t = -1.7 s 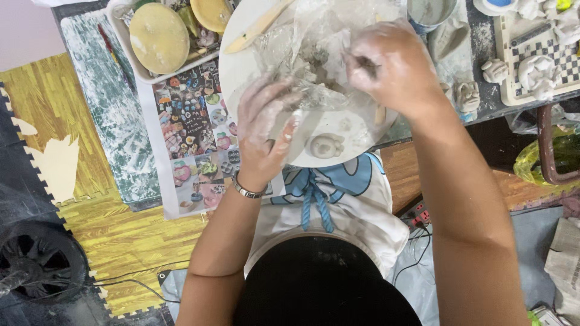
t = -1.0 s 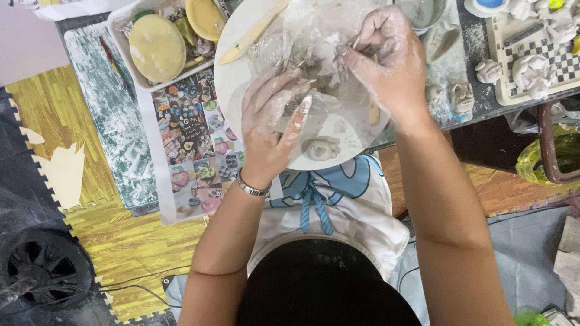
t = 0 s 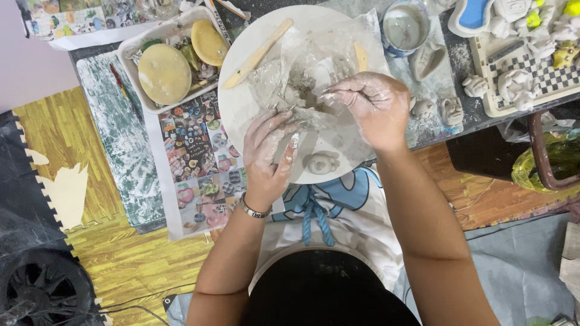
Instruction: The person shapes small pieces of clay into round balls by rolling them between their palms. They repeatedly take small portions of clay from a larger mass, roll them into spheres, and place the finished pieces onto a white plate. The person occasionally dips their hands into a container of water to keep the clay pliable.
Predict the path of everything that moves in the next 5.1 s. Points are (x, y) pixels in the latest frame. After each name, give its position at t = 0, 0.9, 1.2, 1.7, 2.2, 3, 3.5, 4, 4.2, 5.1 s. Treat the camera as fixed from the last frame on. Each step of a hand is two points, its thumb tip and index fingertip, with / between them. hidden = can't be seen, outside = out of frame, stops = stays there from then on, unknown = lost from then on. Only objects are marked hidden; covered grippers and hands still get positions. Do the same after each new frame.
small piece of grey clay: (326, 99) hidden hidden hidden hidden hidden hidden hidden outside (279, 212)
left hand: (294, 146)/(293, 127) (284, 150)/(286, 130) (280, 151)/(285, 132) (280, 150)/(283, 133) (280, 150)/(284, 132) (279, 149)/(283, 130) (280, 151)/(283, 133) (273, 154)/(279, 133) (270, 157)/(275, 136) (248, 183)/(295, 144)
right hand: (338, 93)/(338, 90) outside outside outside outside outside outside outside outside (289, 209)/(283, 204)

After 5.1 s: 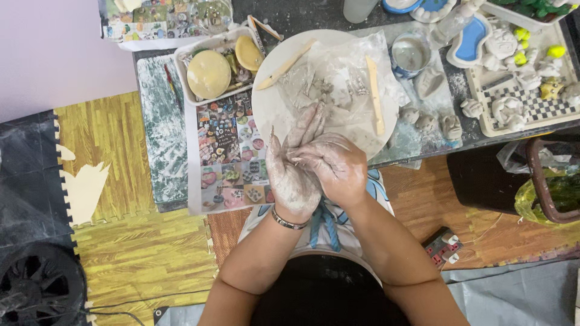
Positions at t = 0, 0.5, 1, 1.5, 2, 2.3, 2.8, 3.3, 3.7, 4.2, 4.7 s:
small piece of grey clay: (295, 161) (297, 170) (294, 168) (303, 165) (308, 168) (311, 171) (314, 170) (317, 169) (320, 168) stops
left hand: (272, 134)/(312, 108) (276, 144)/(313, 118) (275, 144)/(317, 120) (279, 140)/(324, 122) (291, 149)/(324, 139) (304, 169)/(316, 175) (319, 173)/(328, 173) (317, 174)/(324, 170) (308, 175)/(315, 170) stops
right hand: (303, 157)/(300, 151) (302, 163)/(302, 158) (299, 171)/(304, 162) (308, 162)/(314, 161) (316, 169)/(318, 158) (322, 175)/(323, 157) (328, 173)/(327, 163) (325, 183)/(322, 160) (329, 181)/(325, 155) (327, 173)/(326, 157) (322, 171)/(326, 153)

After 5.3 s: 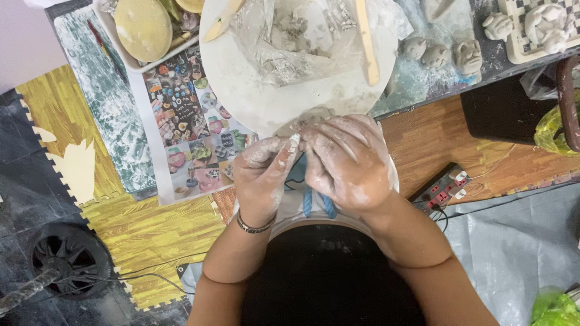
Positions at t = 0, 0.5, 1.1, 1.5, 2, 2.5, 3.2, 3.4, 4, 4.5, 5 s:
small piece of grey clay: (300, 141) (292, 137) (288, 132) (307, 140) (292, 133) (291, 143) (297, 143) (301, 143) (301, 141) hidden hidden
left hand: (290, 152)/(293, 143) (269, 145)/(282, 137) (275, 138)/(278, 130) (294, 144)/(299, 131) (293, 149)/(298, 144) (300, 158)/(312, 148) (287, 151)/(297, 141) (268, 145)/(279, 138) (249, 138)/(276, 138) (207, 153)/(259, 78) (218, 167)/(285, 90)
right hand: (309, 143)/(309, 133) (328, 129)/(343, 120) (352, 104)/(354, 91) (306, 160)/(308, 121) (302, 172)/(298, 133) (300, 171)/(301, 148) (315, 158)/(309, 144) (311, 161)/(314, 141) (318, 150)/(313, 141) (291, 171)/(298, 107) (295, 176)/(317, 93)

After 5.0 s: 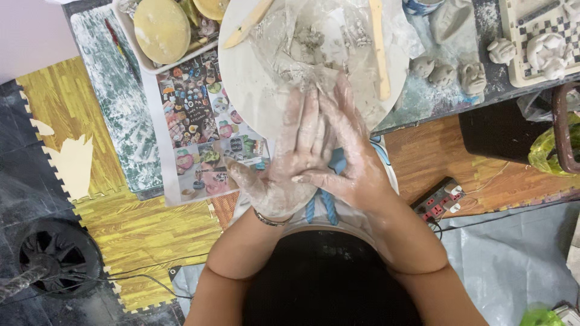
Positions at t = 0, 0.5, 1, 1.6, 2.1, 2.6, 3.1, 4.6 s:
left hand: (230, 163)/(297, 92) (261, 124)/(301, 86) (226, 149)/(283, 78) (201, 138)/(267, 73) (256, 130)/(307, 82) (247, 146)/(313, 94) (266, 160)/(333, 119) (325, 148)/(335, 140)
right hand: (302, 176)/(329, 97) (299, 203)/(290, 155) (288, 214)/(280, 177) (293, 200)/(289, 160) (283, 193)/(281, 150) (295, 170)/(320, 96) (291, 159)/(336, 59) (388, 113)/(399, 13)

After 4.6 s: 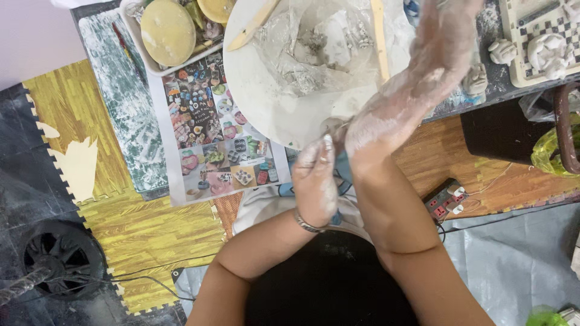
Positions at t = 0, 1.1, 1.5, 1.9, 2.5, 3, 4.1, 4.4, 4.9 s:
small piece of grey clay: (339, 134) (317, 170) (320, 172) (319, 178) (312, 176) (313, 172) (317, 168) (320, 165) (324, 161)
left hand: (326, 147)/(336, 140) (276, 165)/(291, 175) (291, 174)/(297, 170) (296, 184)/(310, 184) (305, 179)/(318, 169) (308, 176)/(315, 172) (313, 174)/(320, 170) (313, 175)/(321, 174) (318, 167)/(325, 165)
right hand: (391, 112)/(403, 11) (383, 177)/(357, 133) (379, 186)/(361, 135) (357, 215)/(344, 157) (318, 184)/(319, 161) (318, 182)/(317, 160) (318, 176)/(321, 162) (319, 171)/(323, 161) (320, 163)/(328, 152)

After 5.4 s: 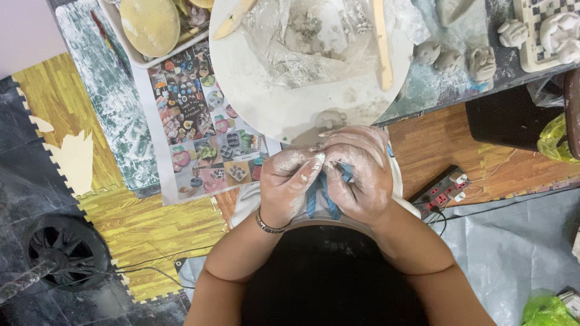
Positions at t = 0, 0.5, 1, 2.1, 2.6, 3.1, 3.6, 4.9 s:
small piece of grey clay: (324, 158) (321, 150) (315, 143) (315, 145) (312, 152) (313, 159) (321, 156) hidden
left hand: (316, 165)/(320, 161) (317, 161)/(320, 154) (317, 158)/(313, 152) (318, 160)/(311, 156) (313, 161)/(308, 157) (299, 155)/(308, 158) (291, 152)/(299, 158) (365, 171)/(325, 131)
right hand: (325, 164)/(328, 151) (322, 161)/(319, 144) (320, 156)/(317, 139) (322, 161)/(316, 143) (319, 167)/(315, 145) (323, 164)/(337, 151) (326, 169)/(330, 158) (435, 171)/(376, 100)

